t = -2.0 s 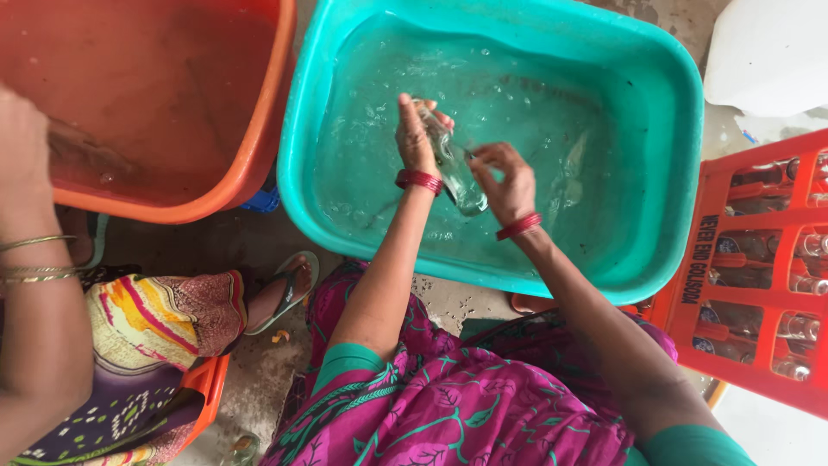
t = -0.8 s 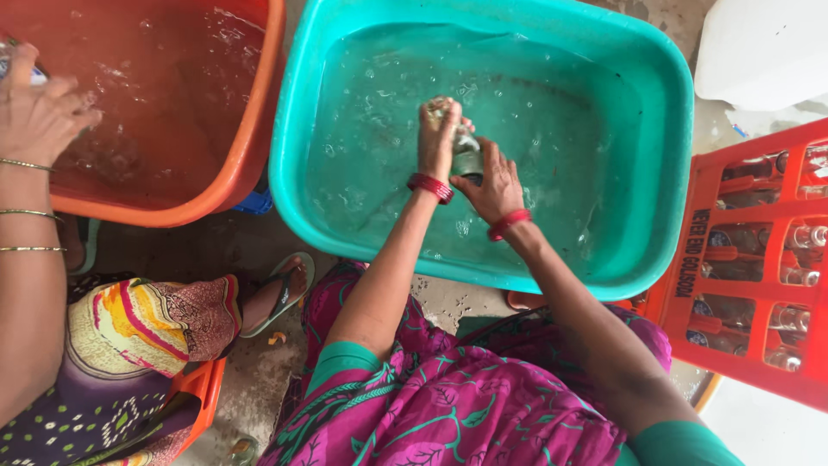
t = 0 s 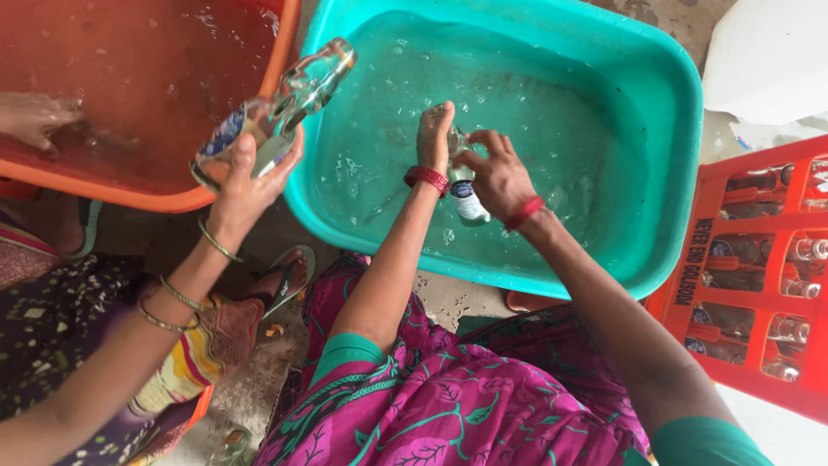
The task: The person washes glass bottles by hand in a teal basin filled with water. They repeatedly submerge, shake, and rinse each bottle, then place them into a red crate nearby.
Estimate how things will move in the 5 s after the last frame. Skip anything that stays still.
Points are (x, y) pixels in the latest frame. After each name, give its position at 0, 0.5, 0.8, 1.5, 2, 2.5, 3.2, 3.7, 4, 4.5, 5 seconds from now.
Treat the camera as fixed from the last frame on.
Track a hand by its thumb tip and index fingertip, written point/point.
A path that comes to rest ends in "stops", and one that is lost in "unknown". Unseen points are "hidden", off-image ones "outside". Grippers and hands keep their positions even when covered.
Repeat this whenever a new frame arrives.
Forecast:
clear glass bottle with blue label: (464, 181) (462, 183) (463, 178) (530, 194) (528, 182) (522, 186) (521, 189) (523, 183) (525, 188) (539, 133) (578, 93)
clear glass bottle with blue label: (269, 119) (269, 119) (269, 119) (269, 119) (335, 68) (368, 127) (367, 155) (371, 160) (387, 147) stops
left hand: (445, 103)/(446, 108) (440, 97)/(451, 108) (439, 98)/(445, 99) (350, 161)/(358, 44) (394, 76)/(377, 26) (379, 93)/(344, 75) (365, 122)/(330, 118) (369, 133)/(322, 115) (402, 128)/(378, 95) (462, 127)/(457, 106) (458, 112)/(453, 95)
right hand: (487, 179)/(466, 168) (486, 154)/(471, 139) (478, 166)/(485, 143) (519, 183)/(524, 176) (516, 174)/(531, 167) (512, 177)/(527, 171) (508, 186)/(528, 166) (511, 180)/(527, 168) (510, 178)/(531, 168) (527, 133)/(543, 111) (567, 79)/(584, 45)

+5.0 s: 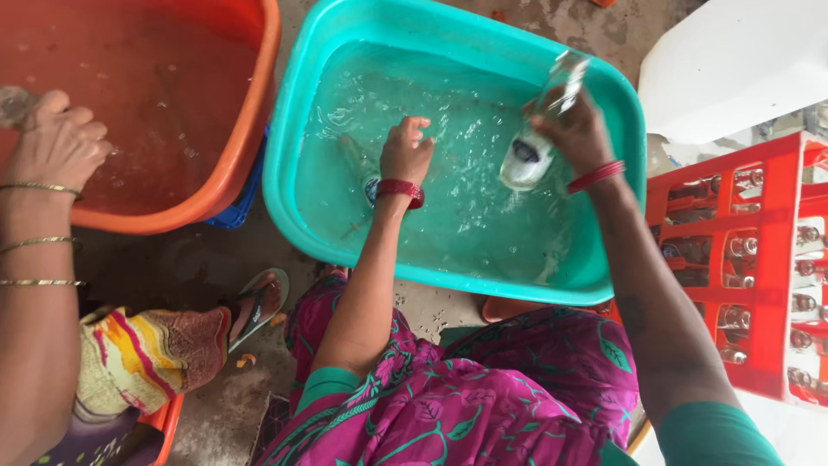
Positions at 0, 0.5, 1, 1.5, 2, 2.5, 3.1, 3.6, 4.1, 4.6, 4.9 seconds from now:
clear glass bottle with blue label: (541, 127) (545, 177) (589, 172) (547, 140) (488, 134) (535, 186) (557, 189) (562, 187) (564, 187) (564, 189) (566, 182)
left hand: (427, 140)/(421, 123) (433, 139)/(429, 123) (440, 142)/(439, 126) (494, 184)/(486, 144) (508, 191)/(476, 142) (444, 149)/(441, 129) (440, 152)/(440, 134) stops
right hand: (531, 114)/(544, 83) (533, 165)/(526, 152) (555, 168)/(558, 141) (547, 128)/(518, 98) (471, 117)/(490, 96) (504, 179)/(513, 151) (522, 186)/(528, 157) (521, 185)/(527, 161) (520, 185)/(529, 159) (520, 188)/(529, 170) (529, 177)/(533, 154)

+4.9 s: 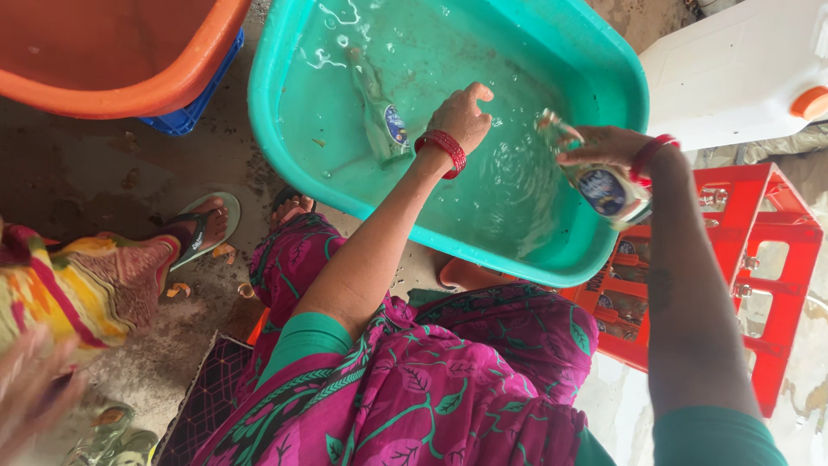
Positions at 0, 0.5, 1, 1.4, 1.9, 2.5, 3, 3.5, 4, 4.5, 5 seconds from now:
clear glass bottle with blue label: (593, 173) (508, 182) (501, 184) (504, 185) (479, 180) (486, 143) (471, 141) (478, 128) (492, 148) (476, 129) (489, 151)
left hand: (483, 117)/(485, 97) (460, 190)/(452, 186) (473, 179)/(473, 166) (472, 165)/(471, 136) (477, 128)/(476, 129) (494, 100)/(501, 81) (470, 116)/(476, 99) (475, 102)/(461, 92) (509, 108)/(509, 82) (473, 84)/(461, 79) (476, 94)/(473, 91)
right hand: (563, 160)/(563, 138) (494, 170)/(514, 159) (491, 167)/(507, 160) (506, 181)/(501, 153) (474, 182)/(480, 145) (480, 195)/(499, 157) (462, 164)/(485, 132) (471, 155)/(495, 140) (488, 164)/(482, 134) (475, 172)/(507, 131) (489, 203)/(508, 158)

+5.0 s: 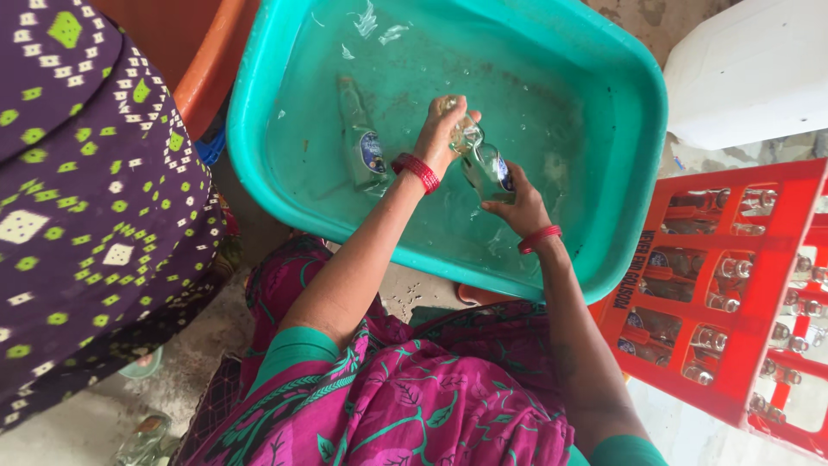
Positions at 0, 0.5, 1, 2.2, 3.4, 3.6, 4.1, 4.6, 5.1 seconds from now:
clear glass bottle with blue label: (479, 158) (468, 180) (481, 203) (478, 205) (481, 201) (488, 208) (484, 208) (491, 208) (496, 207)
left hand: (458, 103)/(459, 100) (455, 147)/(446, 145) (467, 184)/(472, 154) (464, 160)/(465, 145) (465, 155)/(454, 161) (472, 161)/(456, 177) (469, 159)/(450, 173) (451, 146)/(461, 132) (455, 148)/(460, 133)
right hand: (481, 209)/(500, 163) (463, 203)/(478, 167) (485, 181)/(477, 173) (482, 186)/(467, 171) (483, 189)/(471, 164) (467, 192)/(474, 172) (486, 195)/(469, 163) (482, 204)/(496, 184) (488, 200)/(505, 183)

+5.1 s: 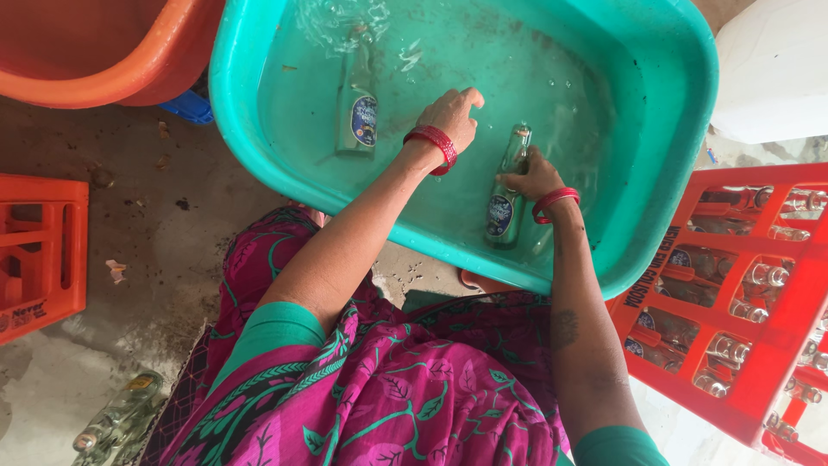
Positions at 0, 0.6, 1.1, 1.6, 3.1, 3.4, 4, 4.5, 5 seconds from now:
clear glass bottle with blue label: (508, 188) (523, 182) (696, 48) (604, 95) (623, 171) (631, 167) (645, 164) (649, 162) (641, 148)
left hand: (468, 120)/(475, 103) (459, 167)/(451, 158) (467, 101)/(479, 85) (482, 74)/(493, 58) (471, 77)/(483, 61) (472, 76)/(485, 63) (476, 80)/(489, 66) stops
right hand: (500, 180)/(520, 162) (505, 163)/(541, 143) (697, 33)/(772, 0) (608, 60)/(640, 24) (578, 169)/(570, 142) (582, 166)/(578, 142) (592, 163)/(586, 140) (599, 165)/(595, 146) (599, 167)/(597, 113)

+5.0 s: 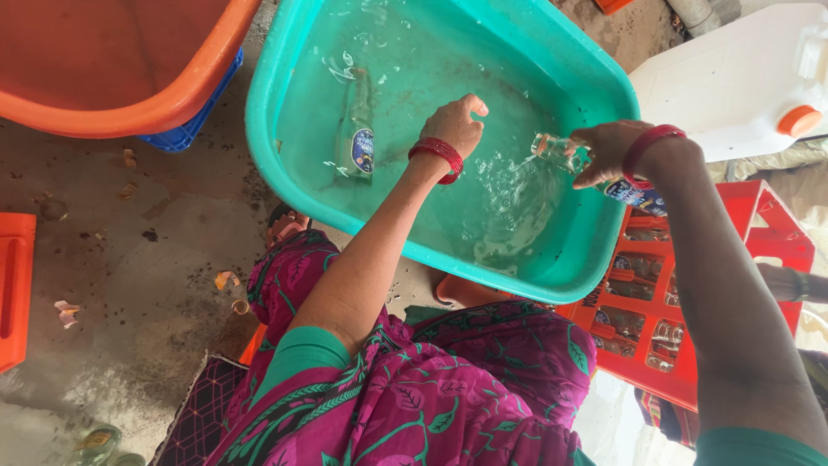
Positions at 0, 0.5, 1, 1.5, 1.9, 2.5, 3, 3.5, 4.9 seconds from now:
clear glass bottle with blue label: (605, 175) (590, 144) (546, 114) (562, 123) (577, 137) (489, 215) (485, 221) (489, 216) (480, 220)
left hand: (471, 122)/(480, 111) (512, 192)/(517, 169) (560, 193)/(536, 128) (528, 178)/(560, 141) (535, 146)/(526, 133) (442, 174)/(440, 176) (466, 163)/(461, 156) stops
right hand: (576, 190)/(568, 148) (561, 166)/(560, 118) (518, 109)/(563, 64) (632, 87)/(593, 36) (594, 106)/(591, 89) (477, 230)/(478, 203) (471, 236)/(469, 205) stops

